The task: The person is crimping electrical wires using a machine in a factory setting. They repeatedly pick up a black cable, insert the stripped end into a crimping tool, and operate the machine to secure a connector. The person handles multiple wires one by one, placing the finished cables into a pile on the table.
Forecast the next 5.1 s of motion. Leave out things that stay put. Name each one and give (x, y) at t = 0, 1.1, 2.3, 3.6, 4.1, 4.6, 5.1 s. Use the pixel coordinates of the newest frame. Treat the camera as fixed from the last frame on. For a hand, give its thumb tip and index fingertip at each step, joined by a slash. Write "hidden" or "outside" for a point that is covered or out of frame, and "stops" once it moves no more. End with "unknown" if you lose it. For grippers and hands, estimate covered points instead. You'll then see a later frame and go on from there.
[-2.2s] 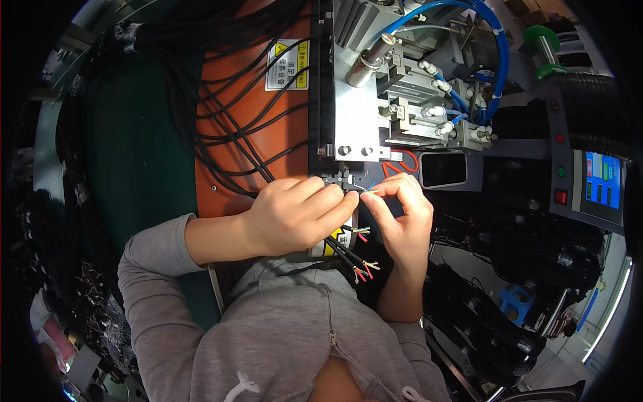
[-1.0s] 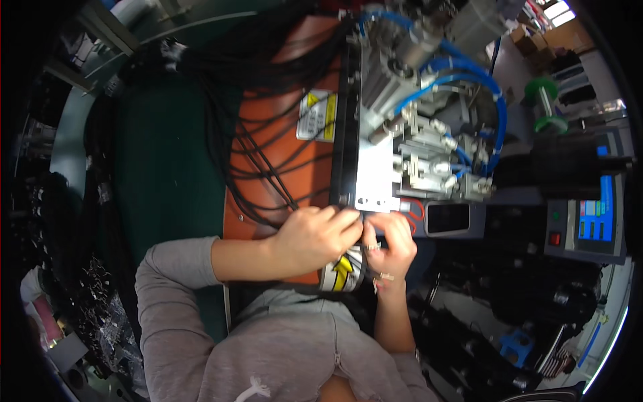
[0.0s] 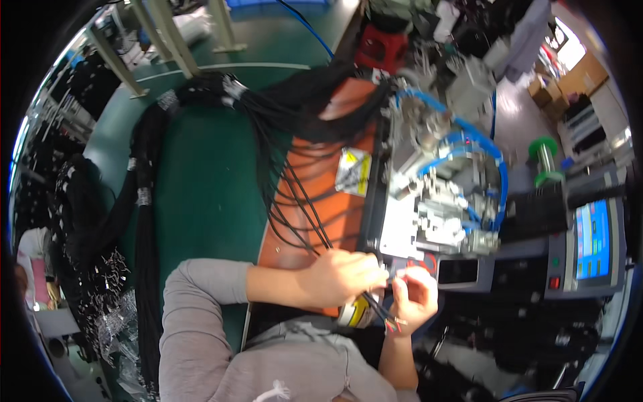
small bunch of black cables with stripped ends: (325, 244) (320, 251) (330, 248) (312, 246) (311, 246) (312, 245) (317, 245)
left hand: (375, 284)/(381, 273) (360, 280)/(376, 268) (355, 278)/(360, 266) (365, 277)/(369, 274) (365, 277)/(378, 270) (365, 275)/(379, 270) (368, 275)/(374, 273)
right hand: (389, 279)/(406, 275) (389, 268)/(391, 268) (396, 273)/(406, 267) (391, 282)/(395, 280) stops

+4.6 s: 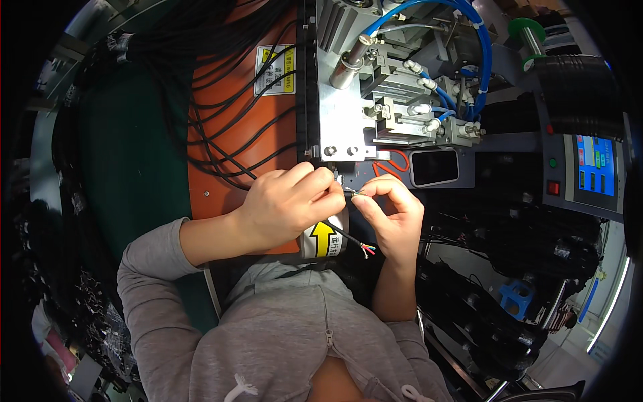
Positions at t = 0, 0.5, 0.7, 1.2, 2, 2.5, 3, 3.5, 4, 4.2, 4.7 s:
small bunch of black cables with stripped ends: (244, 178) (250, 176) (254, 178) (250, 178) (257, 184) (258, 187) (256, 179) (254, 178) (258, 170) (259, 173) (248, 194)
left hand: (320, 196)/(335, 187) (323, 196)/(330, 193) (326, 203)/(334, 193) (322, 199)/(337, 186) (327, 206)/(346, 194) (319, 202)/(338, 180) (310, 201)/(322, 184) (332, 217)/(346, 200) (342, 216)/(339, 203) (341, 213)/(339, 200) (323, 208)/(341, 187)
right hand: (351, 199)/(364, 195) (354, 196)/(363, 194) (352, 189)/(364, 190) (356, 193)/(362, 192) (357, 191)/(362, 189) (349, 179)/(353, 183) (346, 174)/(349, 178) (347, 212)/(358, 205) (352, 210)/(362, 203) (356, 199)/(370, 193) (359, 199)/(363, 197)

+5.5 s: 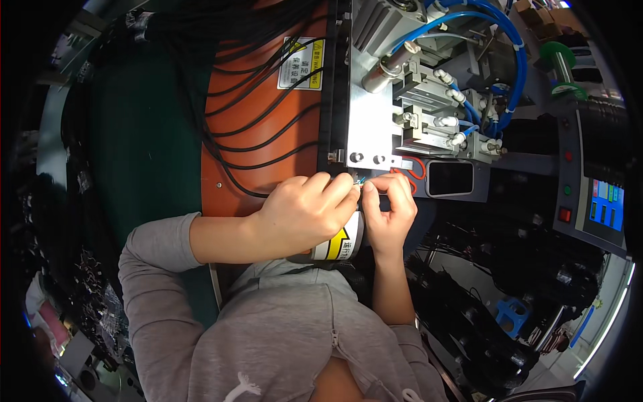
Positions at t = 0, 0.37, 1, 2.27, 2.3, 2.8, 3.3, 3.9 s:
taped bundle of black cables: (199, 26) (199, 26) (199, 26) (179, 22) (166, 21) (167, 16) outside (184, 9)
left hand: (335, 202)/(353, 186) (341, 198)/(347, 190) (308, 176)/(309, 166) outside outside outside unknown
right hand: (369, 183)/(371, 187) (367, 183)/(368, 182) (387, 202)/(388, 205) (333, 235)/(331, 231) (333, 237)/(331, 233) (320, 224)/(324, 226) (482, 257)/(482, 257) (495, 344)/(495, 343)

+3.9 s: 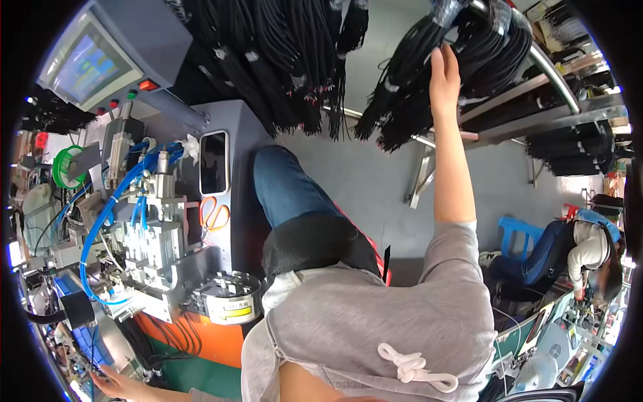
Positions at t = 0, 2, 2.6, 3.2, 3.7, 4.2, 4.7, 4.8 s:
taped bundle of black cables with colored wire ends: (412, 60) hidden (124, 388) (167, 339) (165, 340) (177, 338) stops

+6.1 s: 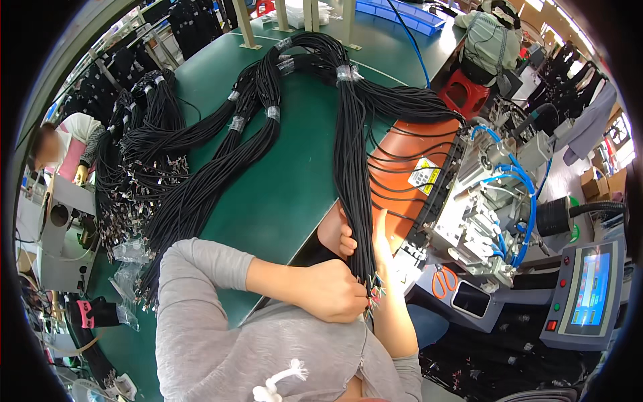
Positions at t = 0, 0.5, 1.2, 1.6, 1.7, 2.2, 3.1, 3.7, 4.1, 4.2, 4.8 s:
taped bundle of black cables with colored wire ends: (351, 146) (355, 157) (338, 121) (371, 82) (369, 105) (374, 130) (372, 138) (343, 137) (342, 143) (341, 142) (384, 150)
left hand: (355, 308)/(345, 299) (341, 128)/(339, 131) (320, 29)/(325, 34) outside/(289, 3) (334, 35)/(318, 41) (355, 175)/(341, 174) (349, 179)/(342, 178) (357, 103)/(360, 110) (344, 132)/(345, 134) (340, 140)/(341, 134) (372, 212)/(404, 199)
right hand: (382, 206)/(346, 213) (375, 229)/(350, 231) (351, 287)/(348, 258) (376, 218)/(394, 178) (375, 211)/(385, 189) (393, 213)/(387, 200) (364, 228)/(369, 210) (342, 155)/(347, 157) (348, 149)/(349, 149) (357, 147)/(356, 148) (419, 258)/(399, 243)

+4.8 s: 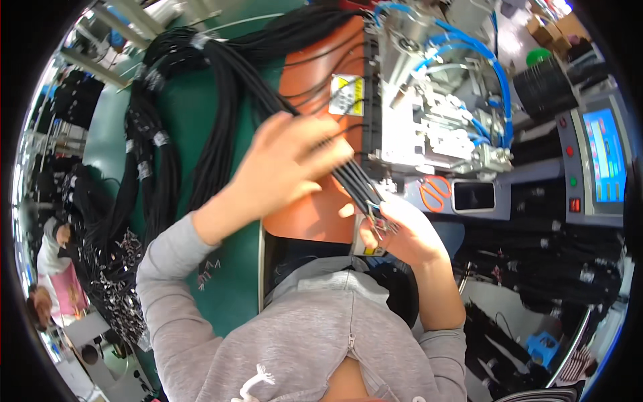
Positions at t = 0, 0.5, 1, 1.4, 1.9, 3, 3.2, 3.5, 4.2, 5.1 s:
taped bundle of black cables with colored wire ends: (271, 103) (294, 126) (304, 127) (299, 134) (295, 148) (291, 142) (290, 147) (295, 140) (299, 135) (286, 148)
left hand: (305, 172)/(328, 142) (370, 209)/(379, 199) (384, 205)/(386, 189) (377, 204)/(384, 193) (374, 207)/(390, 196) (370, 197)/(379, 189) (362, 198)/(363, 193) (373, 207)/(382, 194) (382, 209)/(386, 197) (367, 208)/(388, 191)
right hand: (382, 202)/(351, 193) (396, 221)/(397, 206) (396, 196)/(413, 186) (395, 198)/(406, 194) (405, 198)/(408, 199) (397, 192)/(401, 187) (403, 193)/(410, 193) (391, 228)/(396, 212) (397, 205)/(405, 194) (399, 195)/(401, 195)

